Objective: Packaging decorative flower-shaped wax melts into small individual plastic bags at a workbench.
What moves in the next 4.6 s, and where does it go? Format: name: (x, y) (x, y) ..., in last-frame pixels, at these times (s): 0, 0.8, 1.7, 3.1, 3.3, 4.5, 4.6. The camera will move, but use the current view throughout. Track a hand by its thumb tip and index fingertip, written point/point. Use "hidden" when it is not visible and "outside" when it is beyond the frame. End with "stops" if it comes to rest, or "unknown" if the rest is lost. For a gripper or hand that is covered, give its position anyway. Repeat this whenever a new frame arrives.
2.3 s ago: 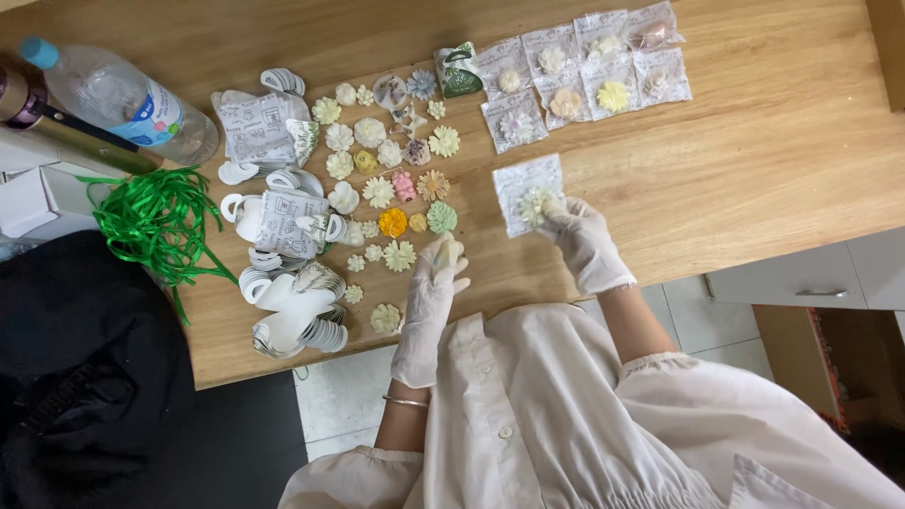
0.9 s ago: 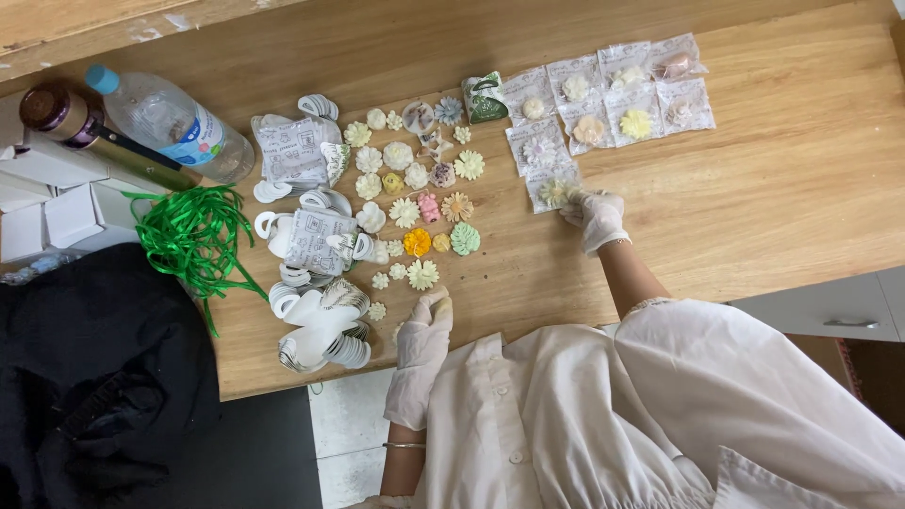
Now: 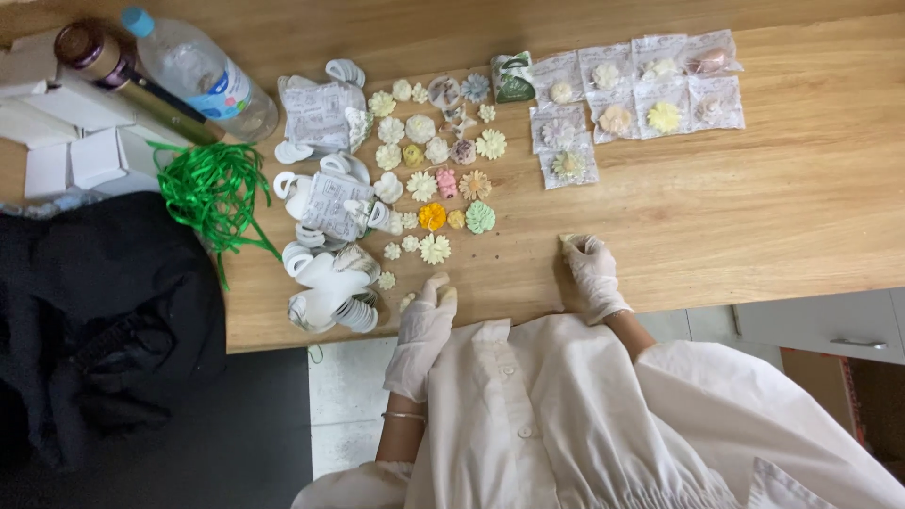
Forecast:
small printed plastic bag: (339, 206) (339, 206) (350, 205) (471, 269) (491, 271) (482, 259) (487, 255)
left hand: (451, 292)/(444, 277) (384, 215)/(365, 205) (366, 233)/(352, 219) (429, 206)/(476, 216) (499, 269)/(496, 240) (515, 273)/(503, 272) (514, 273)/(501, 271)
right hand: (565, 244)/(568, 248) (536, 285)/(554, 251) (535, 289)/(556, 264) (465, 256)/(453, 219) (490, 246)/(488, 230) (517, 251)/(512, 248) (516, 255)/(516, 243)

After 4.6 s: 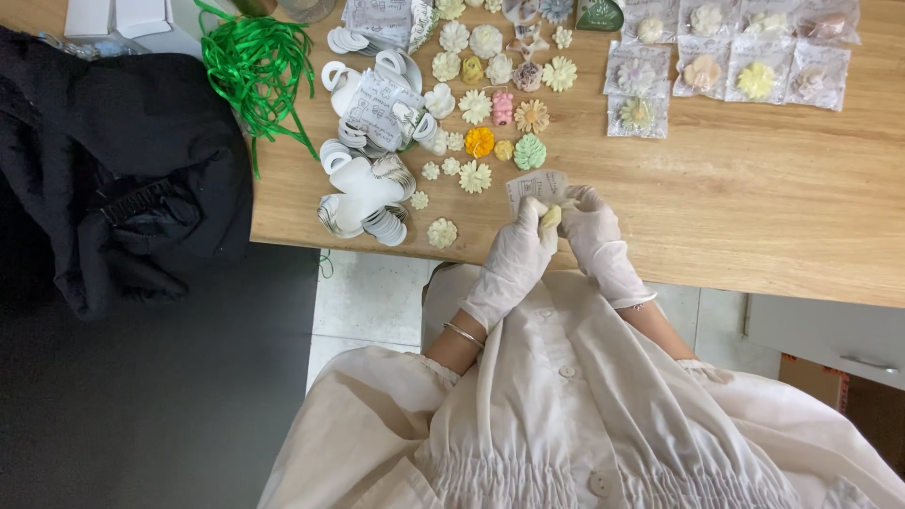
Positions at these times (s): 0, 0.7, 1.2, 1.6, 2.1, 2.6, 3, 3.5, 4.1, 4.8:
small printed plastic bag: (536, 194) (564, 229) (539, 226) (425, 207) (381, 253) (445, 221) (503, 114) (526, 101) (530, 91) (528, 90)
cream flower wax melt: (441, 233) (441, 233) (441, 233) (464, 213) (497, 183) (539, 145) (612, 44) (589, 60) (613, 32) (654, 37)
left hand: (558, 218)/(545, 214) (584, 276)/(563, 175) (535, 260)/(523, 177) (449, 232)/(391, 168) (408, 269)/(333, 219) (463, 246)/(405, 186) (504, 158)/(470, 35) (531, 145)/(496, 58) (535, 138)/(498, 47) (528, 139)/(488, 38)
right hand: (559, 203)/(561, 191) (555, 228)/(544, 202) (534, 206)/(533, 192) (487, 181)/(489, 173) (438, 253)/(426, 242) (528, 171)/(541, 117) (600, 92)/outside (654, 56)/(629, 41) (650, 42)/(615, 5) (705, 23)/(645, 0)

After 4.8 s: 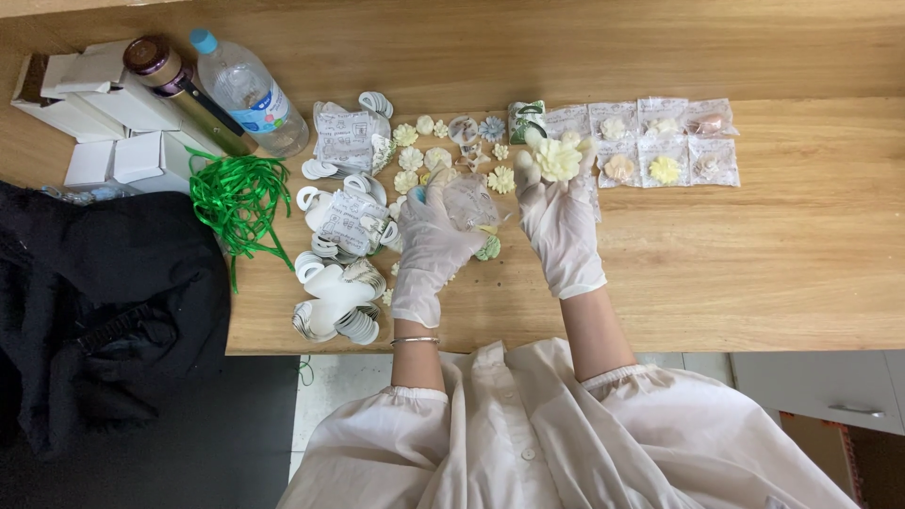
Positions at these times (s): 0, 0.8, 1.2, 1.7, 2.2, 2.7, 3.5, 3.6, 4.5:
cream flower wax melt: (559, 158) (553, 151) (567, 150) (575, 152) (549, 148) (551, 140) (548, 151) (548, 151) (564, 139)
right hand: (593, 147)/(546, 136) (562, 181)/(559, 126) (598, 158)/(558, 131) (590, 154)/(564, 135) (573, 160)/(550, 125) (538, 174)/(569, 102) (555, 152)/(564, 119) (555, 148)/(562, 119) (591, 156)/(571, 112)

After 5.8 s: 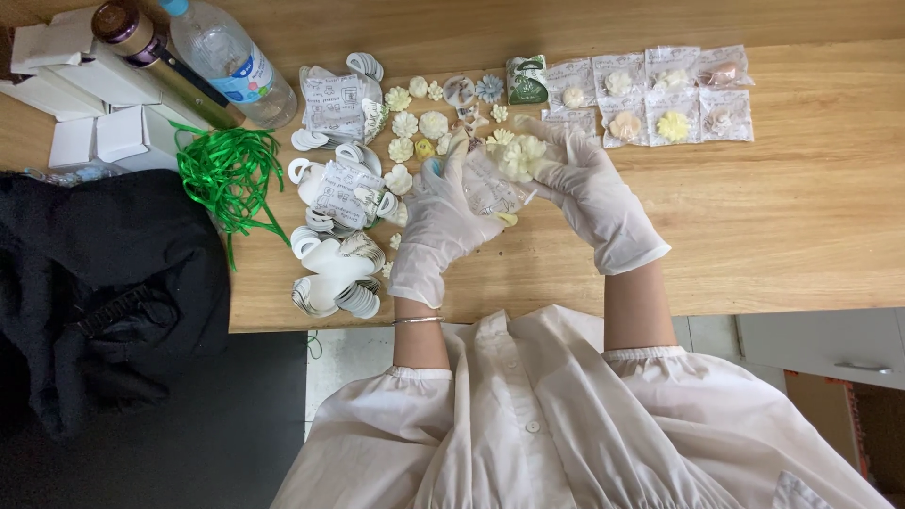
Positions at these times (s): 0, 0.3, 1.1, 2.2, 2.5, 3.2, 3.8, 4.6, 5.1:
small printed plastic bag: (495, 184) (494, 188) (509, 189) (496, 162) (486, 145) (513, 176) (527, 188) (624, 200) (623, 178)
cream flower wax melt: (522, 157) (518, 175) (516, 191) (474, 166) (471, 158) (512, 194) (525, 202) (623, 209) (624, 185)
left hand: (504, 223)/(457, 129) (507, 229)/(464, 138) (528, 234)/(485, 130) (498, 167)/(502, 151) (490, 158)/(498, 146) (503, 166)/(481, 125) (509, 172)/(503, 169) (563, 203)/(553, 192) (559, 226)/(552, 220)
right hand: (541, 163)/(532, 121) (538, 184)/(530, 155) (533, 172)/(533, 163) (586, 141)/(526, 132) (552, 140)/(519, 119) (547, 155)/(579, 75) (544, 165)/(543, 165) (631, 216)/(632, 213) (625, 188)/(632, 186)

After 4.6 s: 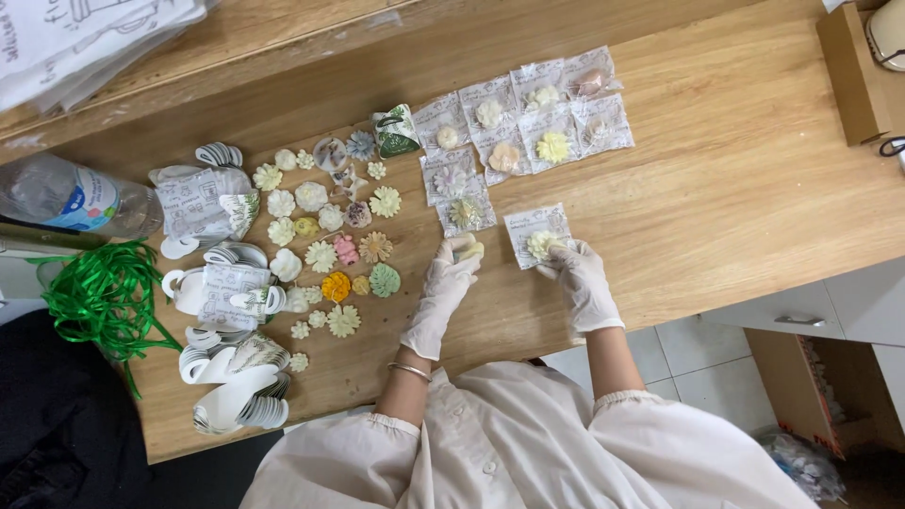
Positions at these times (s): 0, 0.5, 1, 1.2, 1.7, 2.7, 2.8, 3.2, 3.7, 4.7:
small printed plastic bag: (539, 235) (535, 211) (529, 204) (537, 207) (561, 202) (562, 218) stops
cream flower wax melt: (540, 245) (538, 218) (531, 207) (540, 211) (560, 203) (560, 218) stops
small printed plastic bag: (233, 297) (233, 297) (233, 297) (233, 297) (233, 297) (233, 297) (233, 297) (233, 297) (233, 297) (301, 294)
left hand: (478, 252)/(468, 240) (478, 278)/(472, 270) (474, 285)/(468, 275) (497, 239)/(494, 225) (519, 176)/(504, 165) (480, 279)/(472, 274) (446, 297)/(441, 289) (344, 337)/(334, 327) (282, 350)/(276, 341) (305, 354)/(287, 328)
right hand: (553, 245)/(555, 240) (542, 216)/(549, 211) (538, 208)/(544, 201) (546, 209)/(553, 208) (569, 208)/(575, 210) (598, 247)/(599, 251) (583, 257)/(584, 257) (472, 293)/(472, 292) (313, 319)/(304, 313) (336, 312)/(338, 308)

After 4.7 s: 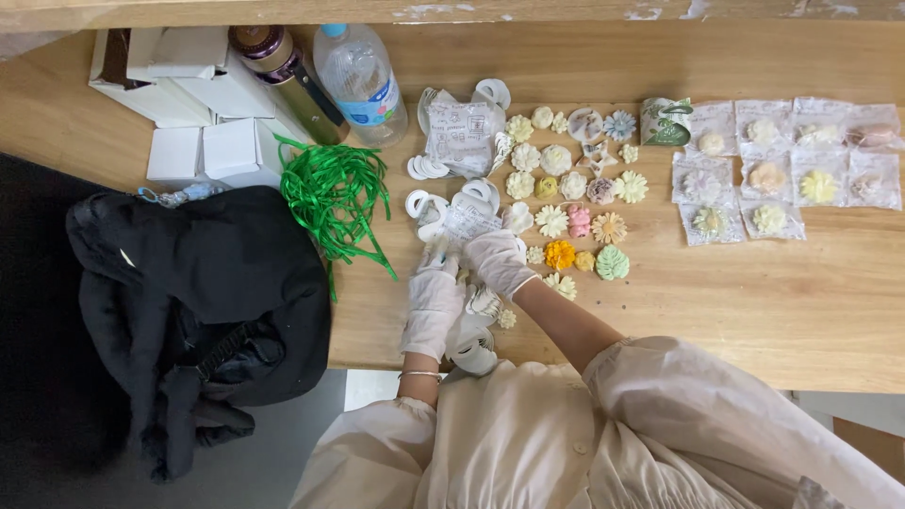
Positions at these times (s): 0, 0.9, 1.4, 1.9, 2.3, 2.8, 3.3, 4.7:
small printed plastic bag: (471, 218) (539, 214) (600, 274) (610, 304) (624, 289) (644, 344) (616, 305) (615, 341)
left hand: (464, 275)/(456, 244) (489, 256)/(414, 222) (590, 293)/(595, 266) (586, 317)/(600, 287) (579, 282)/(552, 239) (628, 343)/(634, 300) (645, 342)/(659, 308) (616, 376)/(621, 290)
right hand: (483, 248)/(484, 245) (571, 208)/(571, 191) (625, 275)/(628, 243) (643, 268)/(636, 270) (664, 276)/(662, 276) (637, 329)/(643, 323) (640, 320)/(628, 308) (595, 322)/(587, 315)

